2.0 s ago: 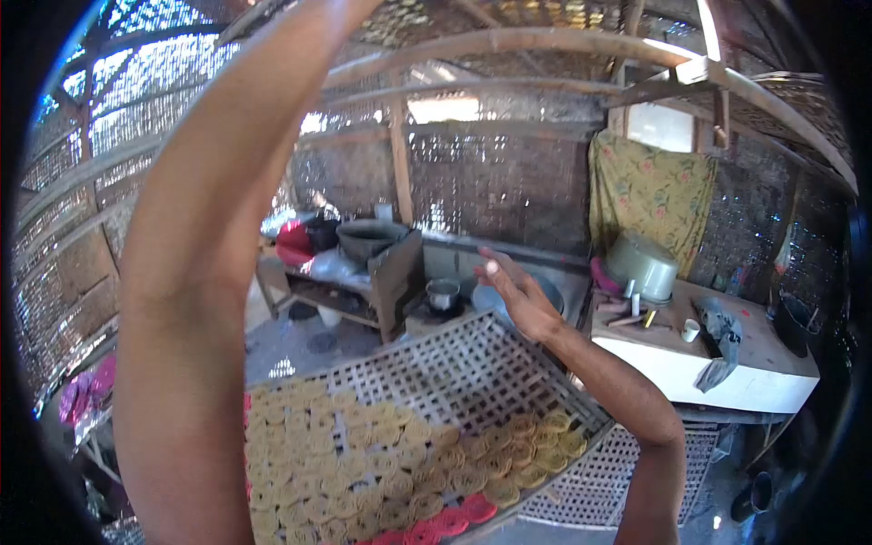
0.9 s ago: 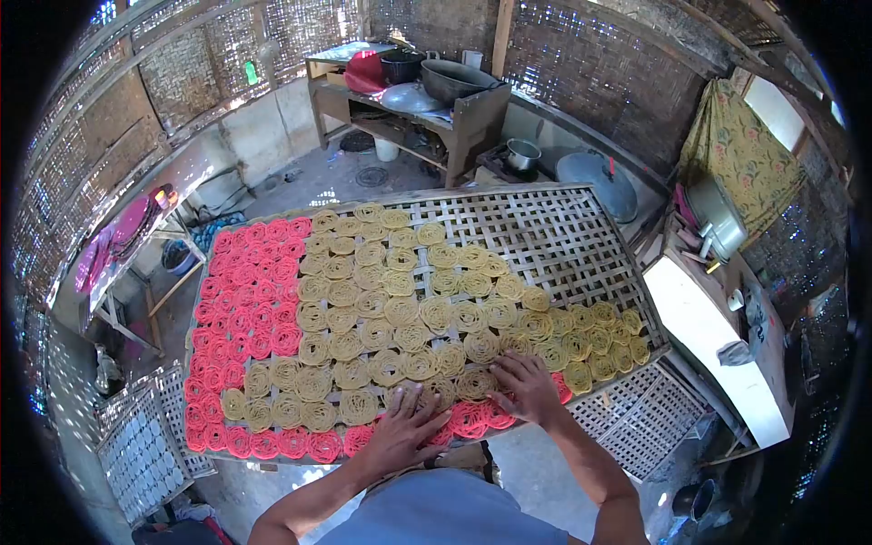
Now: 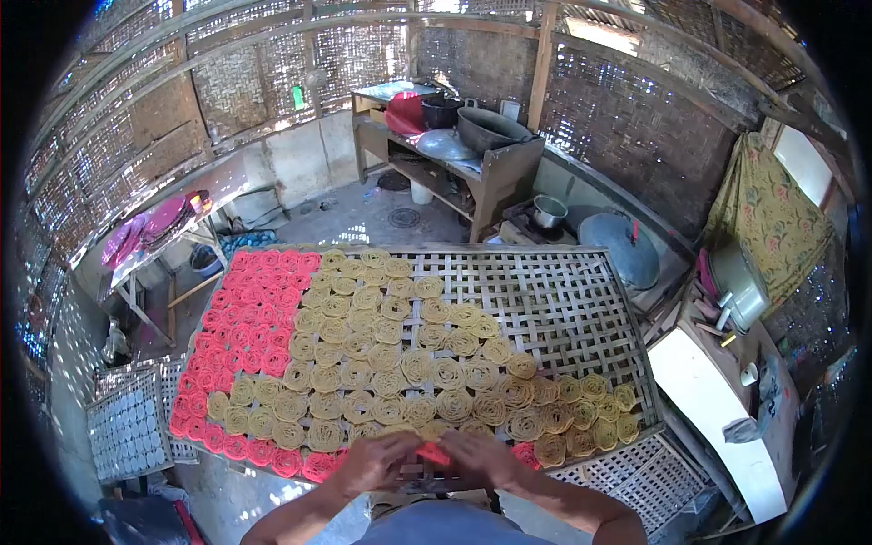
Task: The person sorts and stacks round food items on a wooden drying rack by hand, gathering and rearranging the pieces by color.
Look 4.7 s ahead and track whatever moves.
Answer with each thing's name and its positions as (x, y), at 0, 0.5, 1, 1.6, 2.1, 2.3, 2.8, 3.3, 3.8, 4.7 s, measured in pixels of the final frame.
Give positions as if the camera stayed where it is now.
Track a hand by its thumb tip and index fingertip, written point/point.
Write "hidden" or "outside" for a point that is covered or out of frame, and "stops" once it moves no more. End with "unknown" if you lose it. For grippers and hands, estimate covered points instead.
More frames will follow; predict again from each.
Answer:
red spiral cracker: hidden (478, 311) (457, 310) (457, 303) (457, 303) (457, 303) (457, 303) (400, 307) (347, 364) (347, 364)
red spiral cracker: (436, 454) (480, 349) (448, 345) (433, 332) (433, 333) (433, 333) (433, 333) (427, 328) (420, 399) (420, 399)
red spiral cracker: hidden (373, 338) (384, 349) (375, 343) (376, 343) (380, 344) (396, 343) (388, 343) hidden hidden
bunch of yellow spiral crackers: (436, 432) (430, 359) (421, 349) (402, 341) (392, 346) (421, 362) (451, 374) (445, 316) (429, 331) (432, 354)
left hand: (404, 459)/(421, 438) (386, 325)/(380, 313) (401, 334)/(396, 332) (381, 327)/(381, 331) (367, 327)/(371, 329) (389, 336)/(383, 331) (417, 355)/(404, 331) (414, 334)/(376, 298) (395, 317)/(405, 322) (415, 341)/(414, 332)
right hand: (454, 463)/(437, 437) (471, 339)/(469, 327) (448, 329)/(451, 326) (424, 353)/(431, 334) (408, 364)/(415, 353) (435, 353)/(445, 342) (466, 328)/(491, 316) (469, 305)/(479, 298) (450, 326)/(455, 318) (446, 334)/(447, 339)

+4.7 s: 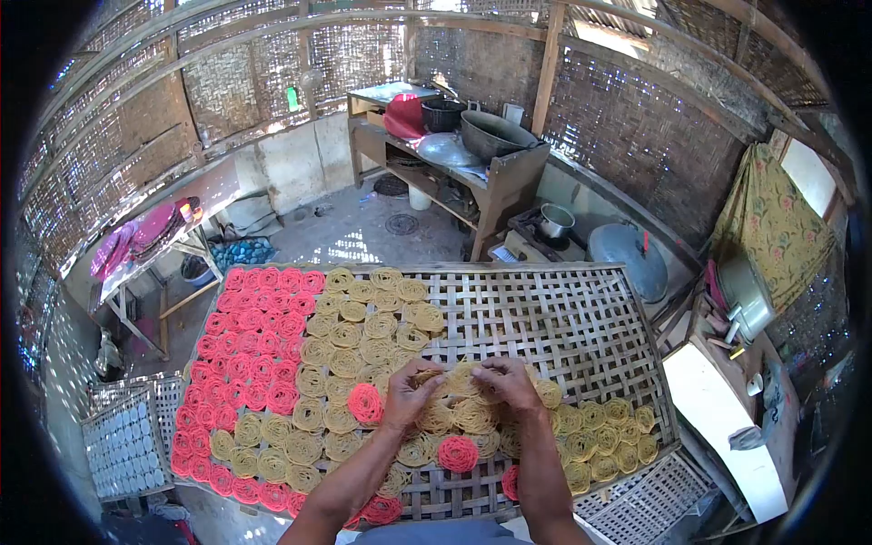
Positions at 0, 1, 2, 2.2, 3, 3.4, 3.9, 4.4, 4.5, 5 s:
bunch of yellow spiral crackers: (459, 391) (457, 386) (481, 391) (475, 388) (479, 382) (461, 358) stops
left hand: (441, 379)/(439, 369) (438, 375)/(436, 364) (467, 411)/(454, 397) (471, 397)/(446, 357) (481, 422)/(477, 377) (480, 407)/(479, 375) (487, 455)/(495, 407) (488, 458)/(490, 408) (484, 456)/(486, 400) (479, 436)/(482, 398)
right hand: (475, 370)/(474, 374) (476, 357)/(474, 356) (506, 341)/(515, 333) (498, 350)/(512, 335) (495, 375)/(510, 370) (541, 366)/(553, 357) (508, 410)/(525, 401) (512, 406)/(526, 399) stops

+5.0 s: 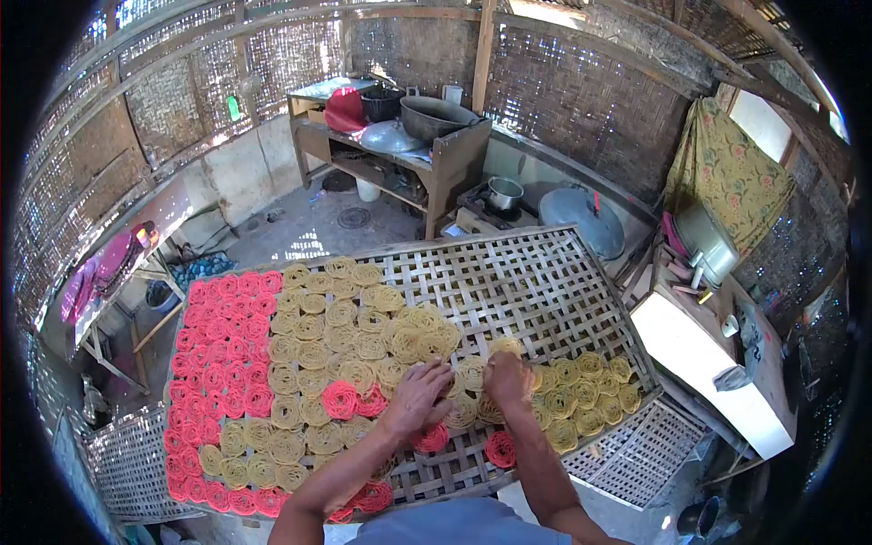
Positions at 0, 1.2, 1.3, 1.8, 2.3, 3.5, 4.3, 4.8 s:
left hand: (455, 407)/(450, 369) (454, 382)/(461, 355) (462, 406)/(476, 380) (444, 385)/(456, 360) (488, 432)/(485, 385) (574, 424)/(585, 409) (557, 397)/(564, 371) (562, 396)/(545, 348)
right hand: (485, 369)/(494, 364) (479, 386)/(491, 386) (479, 385)/(492, 386) (500, 338)/(503, 359) (567, 363)/(581, 357) (620, 370)/(631, 373) (621, 367)/(623, 368) (603, 337)/(604, 330)

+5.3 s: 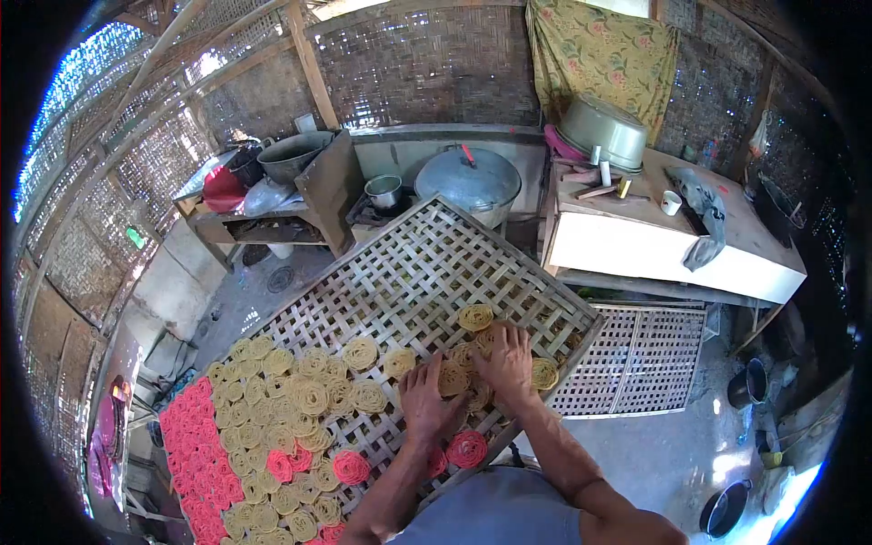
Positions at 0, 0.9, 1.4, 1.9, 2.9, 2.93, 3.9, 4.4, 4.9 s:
red spiral cracker: (435, 461) (435, 461) (435, 461) (435, 461) (435, 461) (435, 461) (401, 445) (390, 438) (390, 438)
red spiral cracker: (467, 448) (467, 448) (467, 448) (467, 448) (467, 448) (467, 448) (441, 441) (411, 423) (411, 423)
stack of yellow spiral crackers: (470, 372) (471, 375) (435, 380) (443, 371) (371, 377) (368, 378) stops
left hand: (468, 395)/(436, 353) (459, 393)/(432, 352) (429, 373)/(388, 341) (459, 392)/(444, 353) (345, 356)/(339, 348) (343, 360)/(333, 350) (458, 448)/(444, 423) (519, 410)/(513, 379) (450, 386)/(439, 371)
right hand: (476, 350)/(496, 325) (471, 318)/(484, 307) (405, 318)/(419, 319) (469, 407)/(469, 366) (426, 338)/(426, 312) (423, 338)/(423, 310) (507, 384)/(527, 356) (513, 353)/(526, 346) (491, 310)/(484, 330)

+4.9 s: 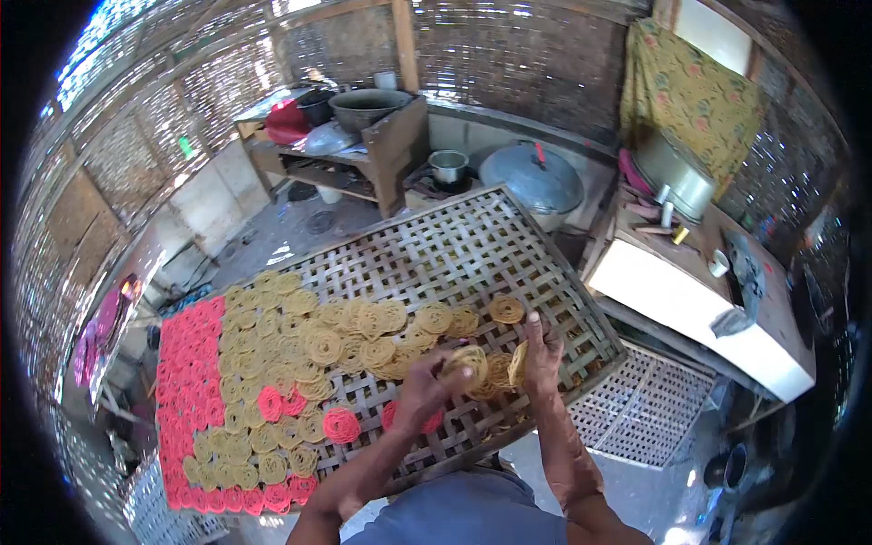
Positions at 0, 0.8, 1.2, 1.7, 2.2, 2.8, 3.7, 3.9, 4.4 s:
bunch of red and yellow spiral crackers: hidden hidden (294, 484) (285, 471) (266, 428) (289, 398) (280, 368) (261, 349) (306, 368)
left hand: (469, 376)/(462, 358) (338, 448)/(304, 401) (306, 501)/(277, 462) (283, 490)/(271, 467) (262, 457)/(256, 445) (285, 418)/(273, 382) (262, 389)/(260, 359) (245, 359)/(243, 342) (266, 362)/(270, 357)
right hand: (532, 314)/(518, 331) (329, 420)/(308, 386) (318, 494)/(287, 459) (303, 475)/(272, 449) (284, 415)/(268, 398) (300, 417)/(292, 364) (301, 373)/(281, 350) (286, 355)/(280, 334) (325, 356)/(338, 339)

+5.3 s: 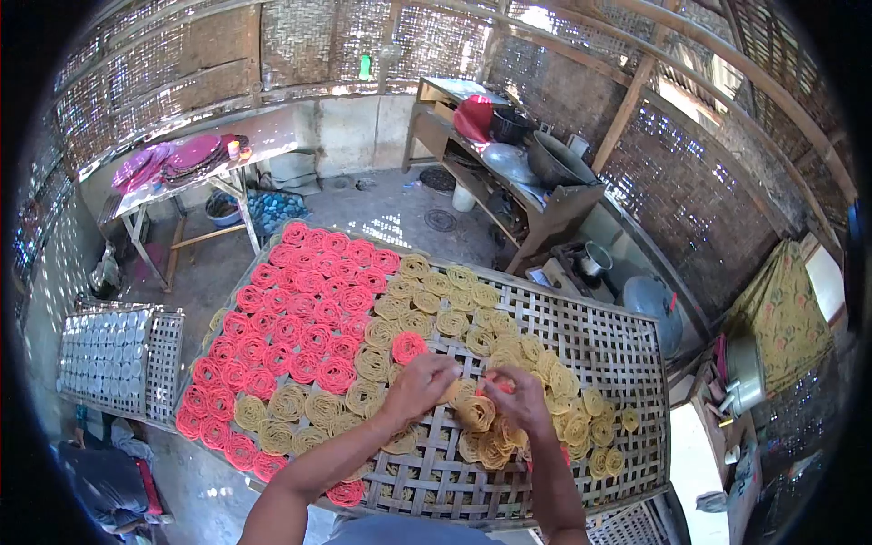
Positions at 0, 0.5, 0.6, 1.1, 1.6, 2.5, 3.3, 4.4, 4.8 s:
bunch of red and yellow spiral crackers: (477, 406) (478, 401) (478, 401) (478, 401) (478, 401) (478, 401) (478, 401) (478, 401) (507, 412)
left hand: (454, 374)/(451, 366) (449, 377)/(443, 359) (449, 377)/(443, 359) (451, 376)/(444, 360) (451, 376)/(443, 360) (450, 378)/(442, 359) (448, 376)/(442, 357) (482, 418)/(482, 383) (503, 402)/(496, 377)
right hand: (481, 386)/(489, 376) (454, 274)/(465, 264) (454, 267)/(464, 266) (447, 270)/(461, 277) (444, 277)/(458, 279) (429, 312)/(446, 307) (471, 334)/(483, 303) (515, 424)/(540, 385) (471, 450)/(507, 403)

